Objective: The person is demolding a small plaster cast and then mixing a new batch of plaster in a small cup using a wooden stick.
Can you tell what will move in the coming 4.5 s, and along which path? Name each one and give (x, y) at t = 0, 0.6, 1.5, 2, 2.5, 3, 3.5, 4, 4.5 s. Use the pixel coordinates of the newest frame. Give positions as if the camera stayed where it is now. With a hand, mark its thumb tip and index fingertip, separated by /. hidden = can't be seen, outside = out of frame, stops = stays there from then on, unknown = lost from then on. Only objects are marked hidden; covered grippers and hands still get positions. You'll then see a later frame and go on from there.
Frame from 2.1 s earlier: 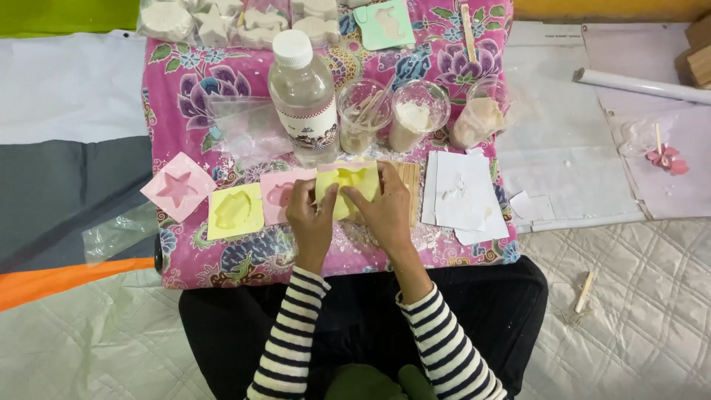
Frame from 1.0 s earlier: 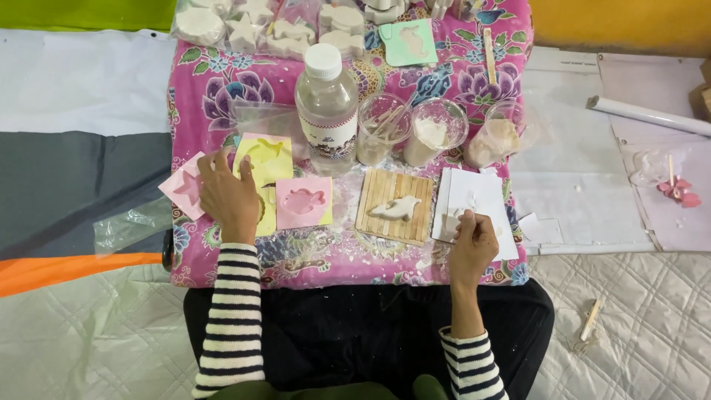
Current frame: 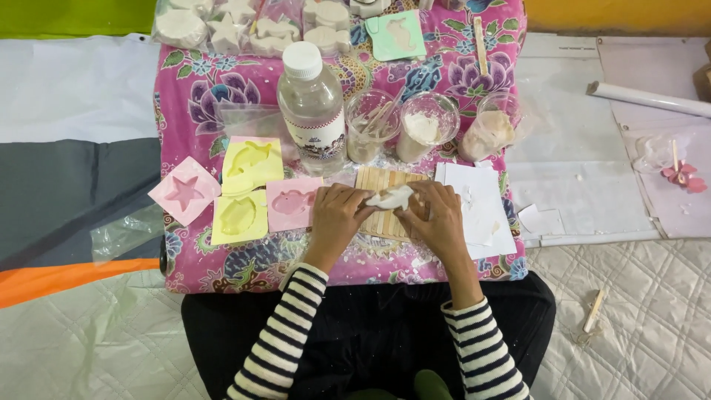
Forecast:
right hand: (397, 211)/(408, 187) (396, 207)/(410, 184) (397, 215)/(411, 190) (389, 225)/(409, 185) (378, 241)/(386, 206) (393, 237)/(409, 201) (401, 235)/(407, 221) (424, 219)/(424, 227) (418, 221)/(426, 210)

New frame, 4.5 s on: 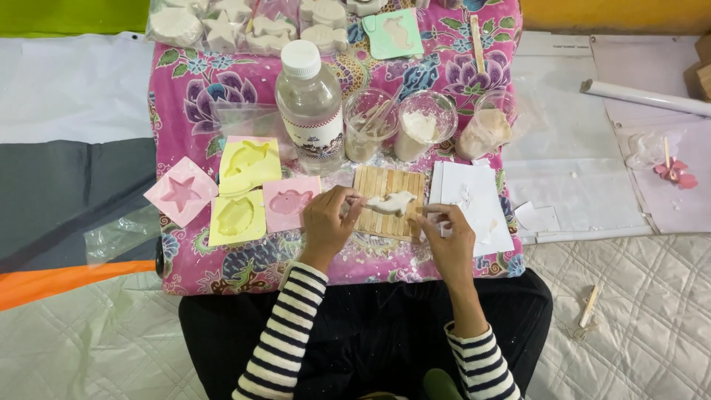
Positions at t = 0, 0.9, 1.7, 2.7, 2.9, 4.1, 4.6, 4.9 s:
white plaster dolphin cast: (391, 203) (391, 203) (387, 192) (384, 188) (384, 185) (381, 189) (381, 189) (393, 193)
left hand: (365, 197)/(357, 199) (381, 219)/(362, 199) (368, 194)/(361, 184) (375, 195)/(361, 178) (375, 193)/(360, 175) (340, 184)/(336, 196) stops
right hand: (417, 221)/(424, 210) (412, 224)/(421, 208) (408, 224)/(416, 207) (389, 207)/(406, 185) (387, 204)/(405, 182) (410, 216)/(417, 209) (419, 213)/(422, 207) (428, 218)/(432, 211)

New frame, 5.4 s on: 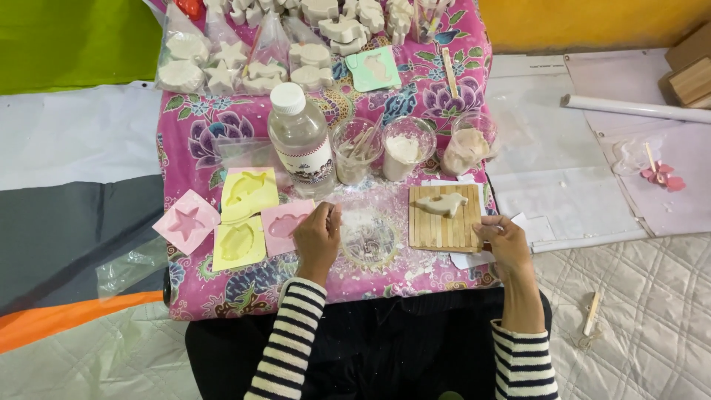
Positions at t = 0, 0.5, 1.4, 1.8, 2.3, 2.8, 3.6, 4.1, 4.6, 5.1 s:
left hand: (340, 207)/(336, 216) (341, 206)/(339, 216) (347, 207)/(340, 227) (341, 209)/(339, 222) (337, 209)/(337, 218) (312, 207)/(315, 200) (293, 227)/(282, 209) (276, 222)/(268, 218) stops
right hand: (475, 226)/(481, 222) (477, 230)/(483, 224) (458, 227)/(455, 242) (355, 267)/(351, 250) (344, 265)/(344, 239) (347, 252)/(340, 230) (325, 278)/(319, 255) (317, 250)/(324, 222) stops

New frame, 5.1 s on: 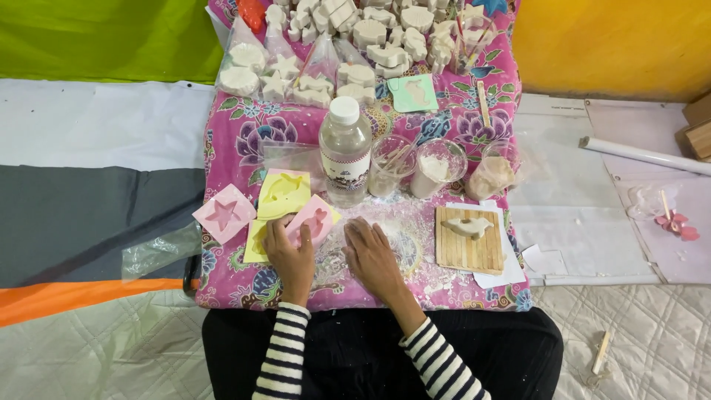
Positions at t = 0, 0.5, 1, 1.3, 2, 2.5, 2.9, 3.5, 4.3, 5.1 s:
clear plastic mixing cup: (391, 166) (391, 166) (391, 166) (391, 166) (391, 166) (391, 166) (391, 166) (386, 175) (370, 258) (372, 267)
clear plastic spoon: (403, 156) (403, 156) (403, 156) (403, 156) (403, 156) (403, 156) (403, 156) (400, 162) (390, 284) (385, 284)
left hand: (305, 222)/(295, 218) (313, 223)/(303, 213) (302, 217)/(297, 207) (306, 221)/(307, 226) (298, 224)/(298, 238) (299, 221)/(299, 232) (304, 223)/(302, 231) (306, 221)/(303, 232) (384, 281)/(368, 235) (387, 289)/(372, 239)
right hand: (342, 247)/(344, 228) (343, 247)/(348, 228) (373, 231)/(371, 231) (376, 228)/(374, 234) (380, 239)/(374, 242) (381, 230)/(383, 255) (399, 190)/(409, 177) (406, 182)/(402, 177) (387, 291)/(388, 273) (383, 295)/(380, 286)

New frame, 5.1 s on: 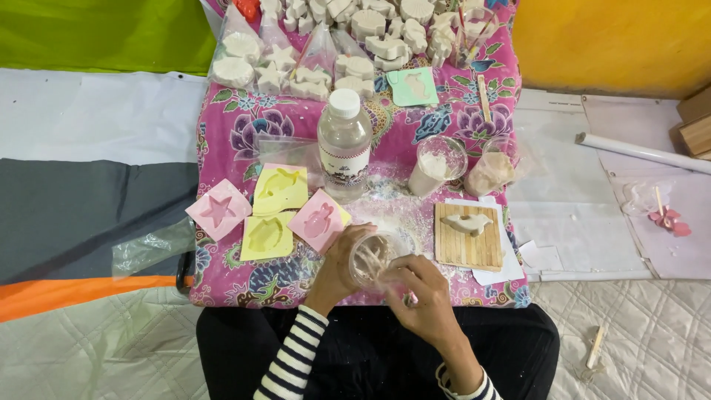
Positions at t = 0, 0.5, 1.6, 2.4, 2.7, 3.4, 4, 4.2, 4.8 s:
clear plastic mixing cup: (374, 260) (374, 256) (384, 206) (384, 206) (383, 209) (389, 211) stops
clear plastic spoon: (389, 278) (388, 274) (388, 200) (384, 203) (389, 220) (415, 210) (464, 164) (451, 160) (452, 160)
left hand: (389, 282)/(375, 232) (389, 286)/(373, 232) (398, 213)/(381, 190) (401, 217)/(382, 191) (405, 220)/(381, 189) (402, 214)/(384, 190) stops
right hand: (386, 288)/(384, 279) (389, 281)/(389, 273) (388, 189)/(388, 187) (398, 201)/(382, 200) (402, 243)/(389, 233) (454, 201)/(441, 207) (507, 175)/(496, 171) (476, 167)/(468, 162) (472, 151)/(465, 155)

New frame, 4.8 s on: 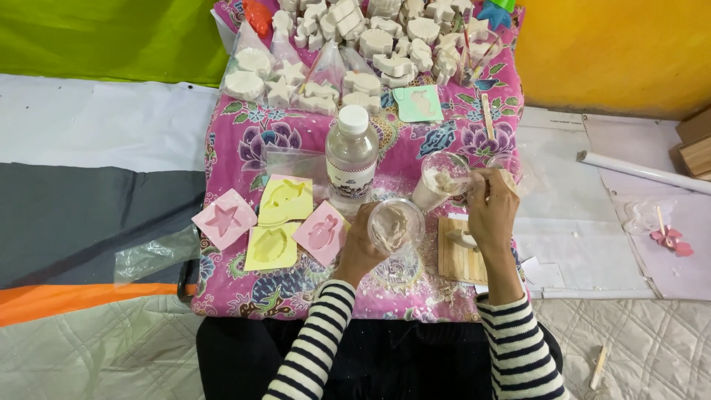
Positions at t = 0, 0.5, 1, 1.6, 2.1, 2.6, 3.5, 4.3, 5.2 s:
clear plastic spoon: (457, 181) (459, 182) (468, 179) (429, 216) (406, 235) (442, 207) (454, 188) (461, 188) (469, 181)
right hand: (477, 173)/(469, 177) (498, 180)/(487, 179) (518, 185)/(507, 184) (487, 217)/(470, 216) (427, 245)/(416, 243) (500, 214)/(485, 211) (472, 193)/(463, 192) (501, 188)/(485, 186) (521, 191)/(506, 189)

